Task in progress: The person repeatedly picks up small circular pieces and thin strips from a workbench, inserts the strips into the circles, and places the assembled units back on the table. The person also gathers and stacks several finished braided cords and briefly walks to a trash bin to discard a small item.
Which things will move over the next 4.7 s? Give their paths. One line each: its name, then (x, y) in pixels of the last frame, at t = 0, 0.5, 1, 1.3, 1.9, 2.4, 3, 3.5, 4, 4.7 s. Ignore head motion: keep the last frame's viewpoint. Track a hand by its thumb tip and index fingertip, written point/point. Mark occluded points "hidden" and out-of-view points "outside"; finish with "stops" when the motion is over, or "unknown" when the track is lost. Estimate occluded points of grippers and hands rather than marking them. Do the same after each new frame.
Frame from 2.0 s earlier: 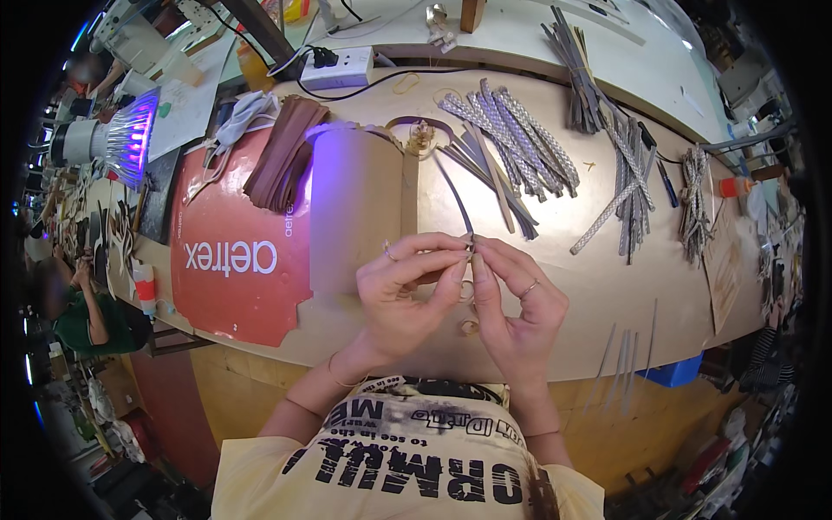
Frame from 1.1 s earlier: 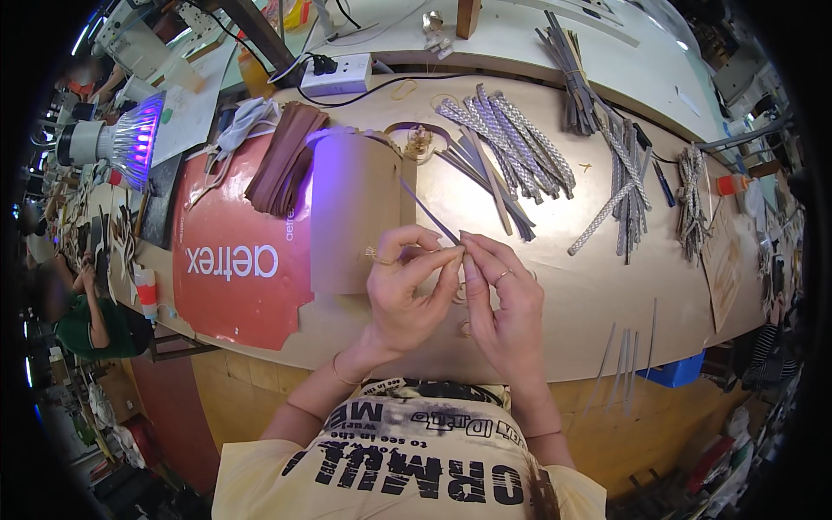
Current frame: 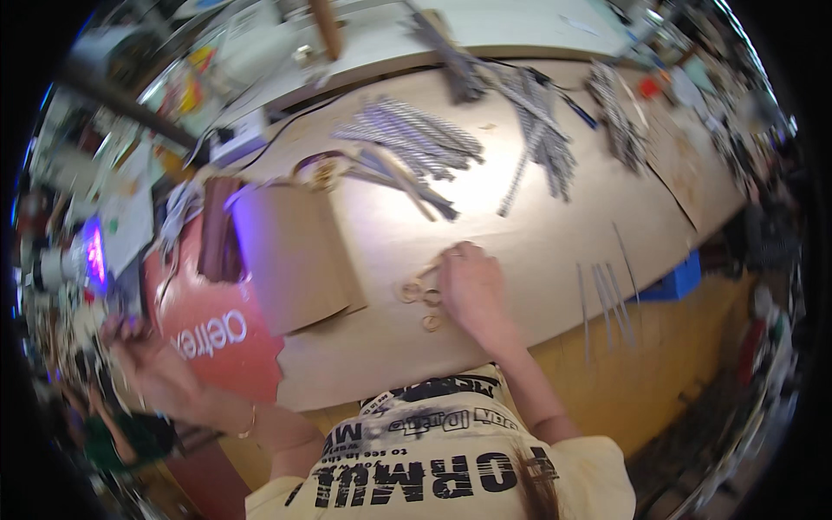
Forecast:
thin gray strip: (344, 278) (522, 304) (625, 260) (639, 258) stops
thin gray strip: (404, 184) (404, 184) (404, 184) (404, 184) (404, 184) (378, 210) (386, 264) (372, 273) (402, 272) (249, 259)
curly tan backing paper: (428, 269) (447, 249) (466, 227) stops
left hand: (108, 344)/(107, 320) (430, 305)/(447, 283) (432, 278)/(434, 247) (403, 287)/(400, 259) (385, 300)/(383, 280) (362, 287)/(354, 258) (371, 271)/(363, 249) (388, 289)/(396, 267) (402, 285)/(404, 269) (196, 273)/(199, 253)
right hand: (443, 267)/(446, 258) (481, 285)/(496, 239) (626, 225)/(624, 245) (621, 227)/(628, 252) (455, 192)/(472, 186) (395, 223)/(405, 221) (421, 275)/(423, 267) (427, 288)/(416, 283) (423, 283)/(420, 278) (461, 263)/(460, 264)

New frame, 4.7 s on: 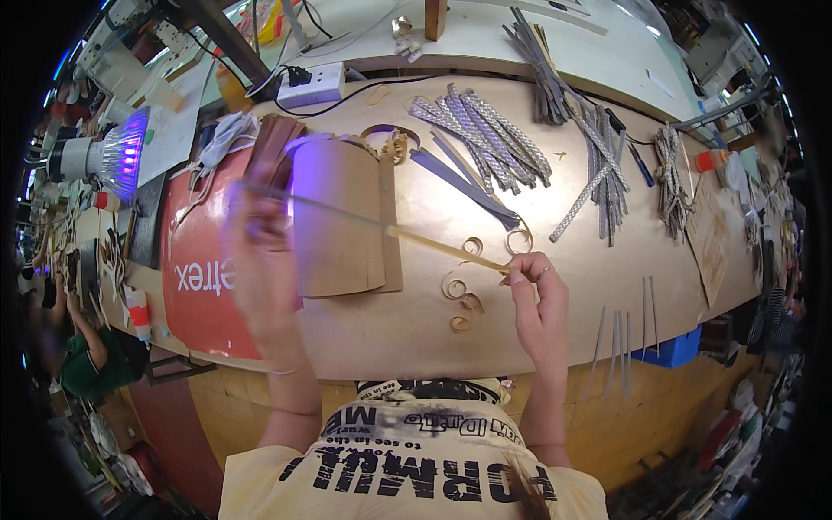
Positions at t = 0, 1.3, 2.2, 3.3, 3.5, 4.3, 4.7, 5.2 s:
thin gray strip: (318, 208) (643, 327) hidden (659, 311) stops
thin gray strip: hidden hidden hidden (448, 245) (426, 233) (413, 187) (444, 210) (432, 239)
curly tan backing paper: (449, 250) (419, 257) stops
left hand: (238, 206)/(248, 185) (458, 297)/(471, 269) (436, 298)/(442, 272) (411, 223)/(413, 194) (429, 245)/(425, 223) (452, 273)/(463, 252) (457, 271)/(462, 247) (418, 247)/(426, 228)
right hand: (513, 274)/(509, 276) (648, 293)/(645, 300) (656, 257)/(669, 270) (486, 266)/(487, 262) (490, 264)/(499, 252) (480, 280)/(478, 272) stops

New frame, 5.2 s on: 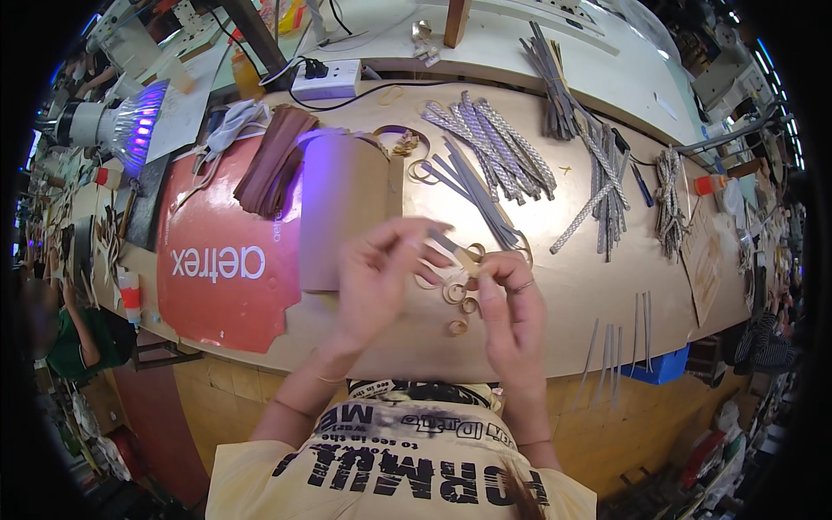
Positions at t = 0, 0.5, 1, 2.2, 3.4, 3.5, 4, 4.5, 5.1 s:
thin gray strip: (442, 240) (213, 187) (235, 151) hidden (647, 320) (648, 319) (649, 305) (646, 294) (655, 327)
curly tan backing paper: (465, 261) (591, 275) (435, 259) hidden (422, 296) stops
left hand: (428, 247)/(437, 230) (187, 232)/(198, 212) (177, 188)/(200, 171) (421, 344)/(411, 344) (398, 262)/(403, 243) (405, 266)/(410, 249) (397, 328)/(404, 319) (441, 359)/(453, 351) (415, 341)/(427, 333)
right hand: (484, 282)/(480, 274) (607, 314)/(598, 296) (387, 278)/(392, 272) (518, 385)/(477, 333) (646, 289)/(644, 311) (645, 293)/(647, 317) (644, 284)/(649, 304) (642, 275)/(651, 290) (621, 249)/(627, 253)

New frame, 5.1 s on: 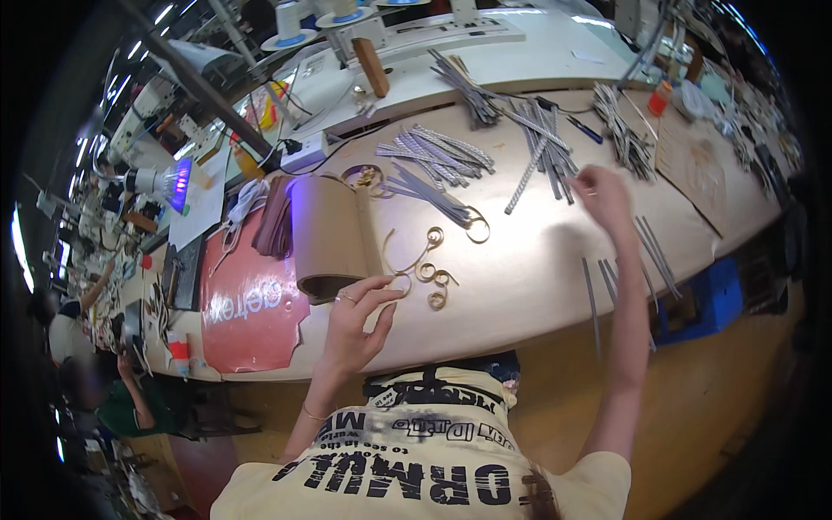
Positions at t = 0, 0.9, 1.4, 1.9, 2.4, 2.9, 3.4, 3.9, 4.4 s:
thin gray strip: hidden (349, 135) (236, 167) (248, 149) (271, 150) (266, 156) (284, 156) (290, 165) (267, 163)
left hand: (389, 307)/(394, 295) (357, 248)/(359, 234) (350, 209)/(349, 195) (362, 213)/(356, 195) unknown
right hand: (578, 184)/(590, 188) (395, 155)/(398, 154) (374, 203)/(374, 193) (375, 215)/(378, 205) (379, 218)/(379, 209) (374, 220)/(376, 212) (383, 220)/(383, 212) (379, 221)/(381, 215) (487, 211)/(480, 218)

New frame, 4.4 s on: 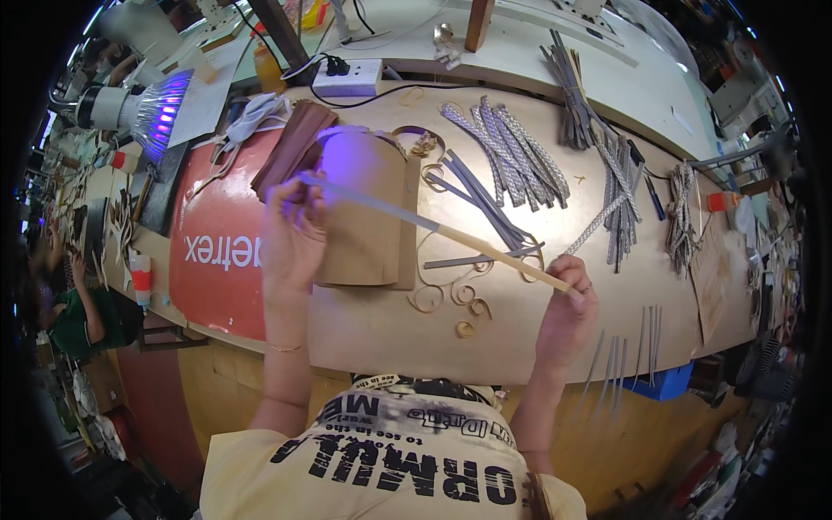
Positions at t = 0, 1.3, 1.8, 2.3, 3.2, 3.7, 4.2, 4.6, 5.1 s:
thin gray strip: (370, 203) (485, 290) (657, 330) (660, 337) stops
thin gray strip: (468, 260) (468, 260) (468, 260) (468, 260) (478, 255) (484, 254) (479, 247) (492, 265) (497, 269)
curly tan backing paper: (501, 257) (425, 327) stops
left hand: (286, 184)/(299, 175) (476, 278)/(500, 291) (495, 297)/(512, 257) (453, 282)/(469, 248) (464, 303)/(475, 285) (457, 226)/(463, 202) (465, 228)/(482, 200) (463, 260)/(503, 234) (475, 273)/(504, 234)
right hand: (570, 294)/(558, 293) (538, 345)/(545, 314) (656, 314)/(653, 319) (659, 311)/(657, 328) (516, 260)/(520, 243) (511, 283)/(509, 269) (521, 288)/(520, 271) (499, 285)/(491, 275) (502, 283)/(494, 281)

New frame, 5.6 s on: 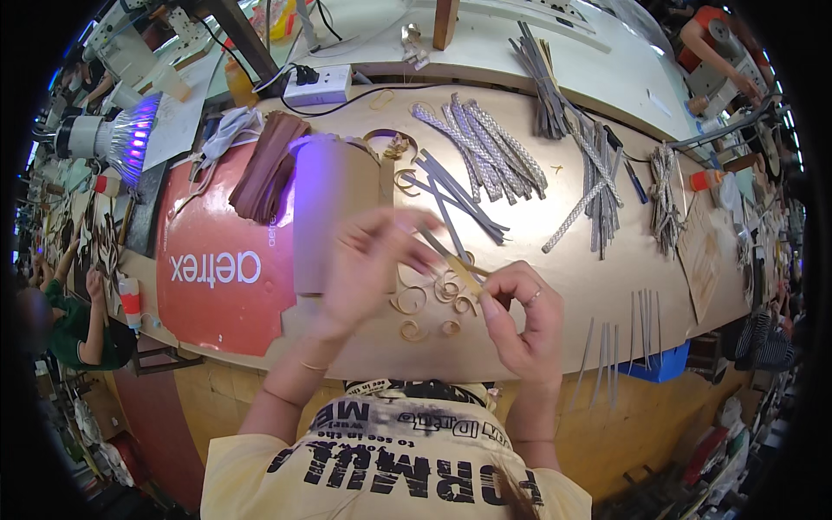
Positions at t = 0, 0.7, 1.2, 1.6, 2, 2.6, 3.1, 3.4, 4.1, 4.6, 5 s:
thin gray strip: (433, 242) (425, 235) (614, 336) (676, 311) (666, 315) stops
thin gray strip: (447, 221) (447, 221) (447, 221) (447, 221) (447, 221) (447, 221) (471, 246) (404, 243) (439, 253) (453, 261) (459, 268)
curly tan backing paper: (464, 276) (412, 303) (409, 303) (407, 302) (407, 302) (407, 302) hidden hidden hidden hidden hidden
left hand: (399, 221)/(420, 214) (321, 242)/(340, 243) (470, 354)/(477, 348) (558, 445)/(593, 441) (618, 482)/(614, 501) (517, 430)/(539, 427) (467, 281)/(481, 251) (467, 288)/(484, 274) (474, 300)/(470, 314) (463, 317)/(448, 333) (462, 310)/(452, 328)
right hand: (484, 301)/(485, 295) (420, 315)/(441, 293) (495, 346)/(495, 319) (672, 295)/(669, 311) (665, 310)/(672, 321) (479, 294)/(483, 269) (495, 277)/(494, 273) (506, 296)/(500, 282) (493, 308)/(487, 300) (489, 321)/(478, 316) (491, 327)/(481, 322)

